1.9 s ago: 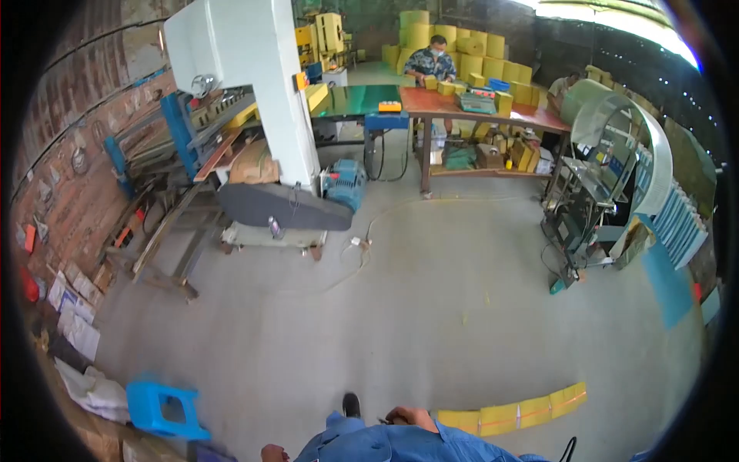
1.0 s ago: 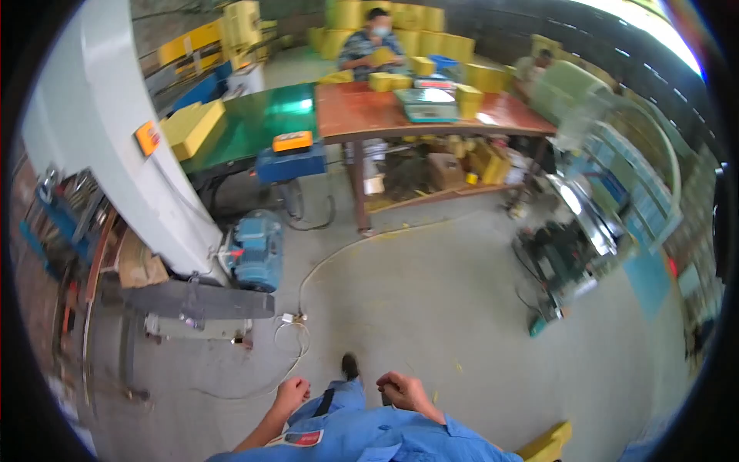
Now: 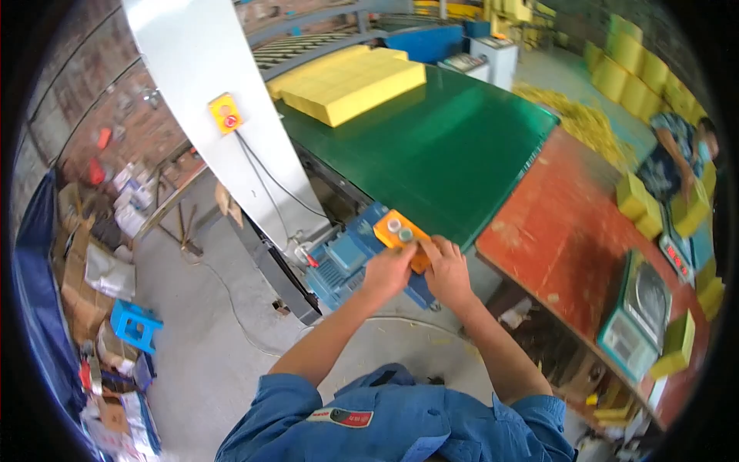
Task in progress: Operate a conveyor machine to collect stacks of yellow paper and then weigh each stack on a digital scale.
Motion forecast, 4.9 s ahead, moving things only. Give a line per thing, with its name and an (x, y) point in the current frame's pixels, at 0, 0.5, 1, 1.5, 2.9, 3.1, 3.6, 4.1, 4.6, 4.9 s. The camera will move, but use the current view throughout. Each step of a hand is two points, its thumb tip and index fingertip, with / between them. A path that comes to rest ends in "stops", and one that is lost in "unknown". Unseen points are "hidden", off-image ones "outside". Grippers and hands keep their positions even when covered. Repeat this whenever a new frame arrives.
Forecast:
left hand: (407, 263)/(414, 245) (408, 272)/(409, 258) (413, 273)/(410, 259) (413, 271)/(408, 265) stops
right hand: (432, 266)/(424, 242) (424, 259)/(419, 250) (421, 258)/(417, 249) stops

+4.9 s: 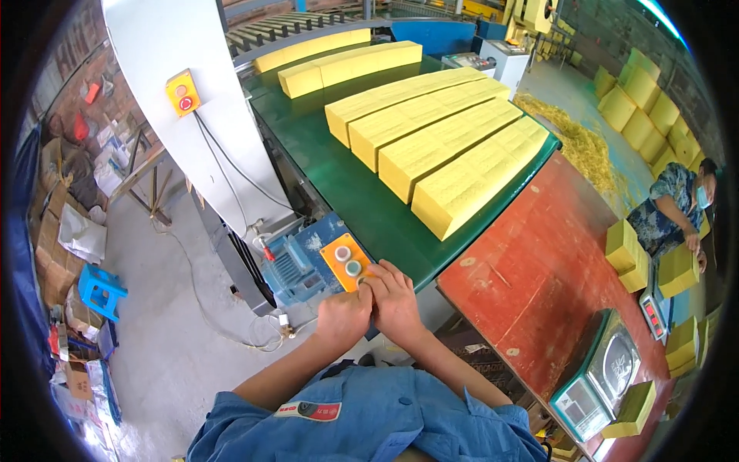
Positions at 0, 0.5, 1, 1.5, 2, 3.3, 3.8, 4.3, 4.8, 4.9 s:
yellow paper stack: (448, 208) (448, 208) (448, 208) (448, 208) (448, 208) (525, 329) (507, 356) (631, 369) (631, 355) (628, 356)
left hand: (366, 304)/(362, 298) (365, 303)/(362, 295) (365, 302)/(360, 293) (364, 301)/(360, 296) (358, 298)/(352, 295) (518, 348)/(531, 326) (508, 367)/(527, 344) (610, 355)/(614, 356) (596, 349)/(592, 350) (593, 340)/(588, 327)
right hand: (370, 296)/(367, 278) (370, 296)/(368, 278) (369, 295)/(367, 279) (368, 296)/(367, 278) (362, 297)/(362, 279) (534, 351)/(546, 334) (502, 390)/(500, 372) (634, 412)/(644, 391) (615, 381)/(640, 357) (617, 379)/(640, 355)

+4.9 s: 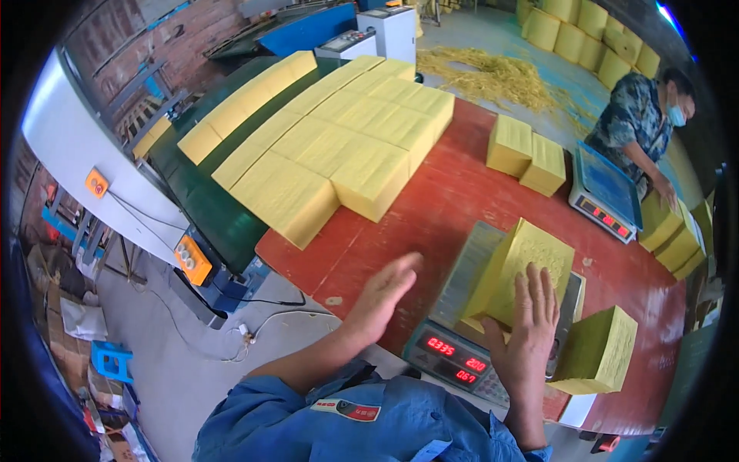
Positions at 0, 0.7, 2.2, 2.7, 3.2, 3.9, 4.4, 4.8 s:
yellow paper stack: (520, 277) (520, 277) (520, 277) (520, 277) (520, 277) (490, 315) (500, 294) (500, 294)
yellow paper stack: (372, 182) (376, 173) (357, 334) (513, 260) (557, 252) (544, 253) (534, 244) (534, 244)
left hand: (410, 272)/(417, 257) (368, 208)/(360, 183) (325, 331)/(338, 320) (458, 265)/(471, 244) (554, 237)/(533, 230) (497, 242)/(507, 228) (452, 269)/(479, 250) (355, 293)/(405, 283)
right hand: (490, 322)/(521, 279) (373, 177)/(386, 159) (376, 360)/(378, 347) (550, 314)/(548, 276) (590, 278)/(566, 265) (576, 293)/(559, 266) (570, 322)/(564, 285) (552, 412)/(556, 368)

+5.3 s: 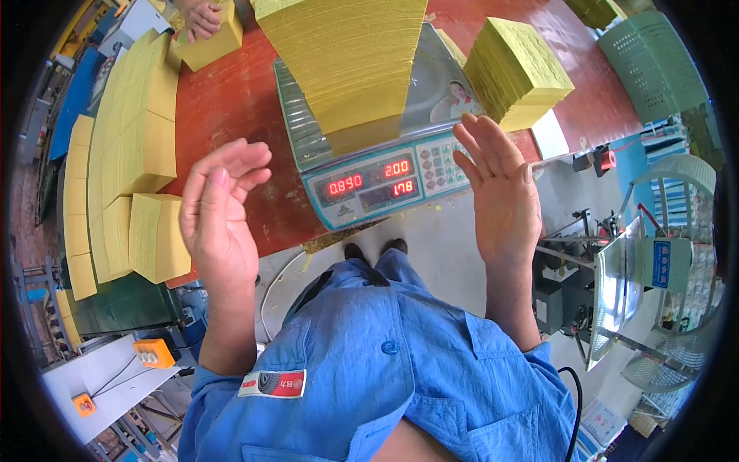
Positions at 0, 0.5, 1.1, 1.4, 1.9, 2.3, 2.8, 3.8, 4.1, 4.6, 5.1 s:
thin sheaf of embossed yellow paper: (530, 55) (530, 55) (530, 55) (530, 55) (530, 55) (530, 55) (527, 56) (534, 63) (487, 88) (522, 72) outside
left hand: (212, 174)/(238, 142) (166, 96)/(188, 54) (241, 180)/(249, 154) (426, 156)/(435, 147) (536, 101)/(544, 88) (524, 92)/(528, 80) (554, 111)/(549, 93) (520, 81)/(515, 85) (483, 102)/(483, 97) (502, 97)/(494, 113) outside
right hand: (531, 163)/(483, 118) (542, 123)/(491, 93) (463, 167)/(433, 162) (481, 191)/(450, 180) (579, 164)/(567, 153) (585, 121)/(573, 117) (556, 100)/(556, 86) (571, 103)/(572, 96) (564, 121)/(554, 116) (556, 87)/(554, 84) outside

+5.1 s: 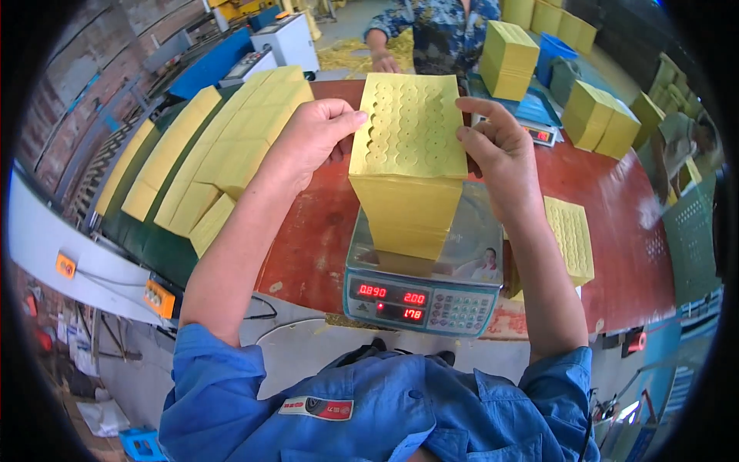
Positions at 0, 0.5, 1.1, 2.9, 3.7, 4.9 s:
yellow paper stack: (410, 234) (410, 234) (410, 234) (397, 266) (425, 260) hidden
yellow paper stack: (408, 194) (408, 194) (408, 194) (388, 201) (394, 203) (653, 284)
thin sheaf of embossed yellow paper: (410, 126) (415, 134) (412, 138) (374, 163) (378, 188) (661, 281)
left hand: (369, 112)/(360, 133) (372, 123)/(361, 143) (303, 140)/(304, 168) (333, 179)/(345, 161) (366, 163)/(380, 173) (681, 245)/(655, 234)
right hand: (464, 132)/(459, 108) (465, 145)/(464, 127) (506, 175)/(500, 159) (440, 216)/(445, 200) (437, 288)/(429, 283) (631, 315)/(621, 288)

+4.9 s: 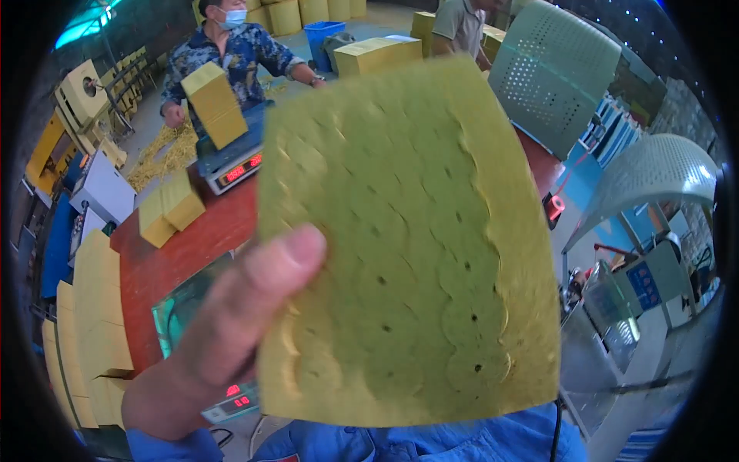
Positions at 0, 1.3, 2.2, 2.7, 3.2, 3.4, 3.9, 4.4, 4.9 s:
yellow paper stack: (410, 248) (484, 152) (503, 93) (496, 90) stops
thin sheaf of embossed yellow paper: (410, 243) (494, 137) (504, 81) (505, 67) hidden hidden hidden hidden hidden
yellow paper stack: (110, 401) (110, 401) (110, 401) (110, 401) (110, 401) (110, 401) (127, 406) (144, 436) (142, 438)
left hand: (296, 229)/(328, 203) (474, 162)/(501, 145) (499, 109)/(513, 83) (528, 135)/(531, 122) (354, 340)/(316, 307) (254, 427)/(220, 412) (135, 397)/(124, 386) (173, 438)/(154, 420) (165, 453)/(161, 435)
right hand: (450, 271)/(420, 245) (456, 237)/(457, 221) (489, 147)/(493, 130) (477, 136)/(482, 135) (363, 311)/(349, 305) (267, 409)/(251, 406) (141, 385)/(135, 366) (219, 438)/(215, 426) (194, 454)/(184, 435)

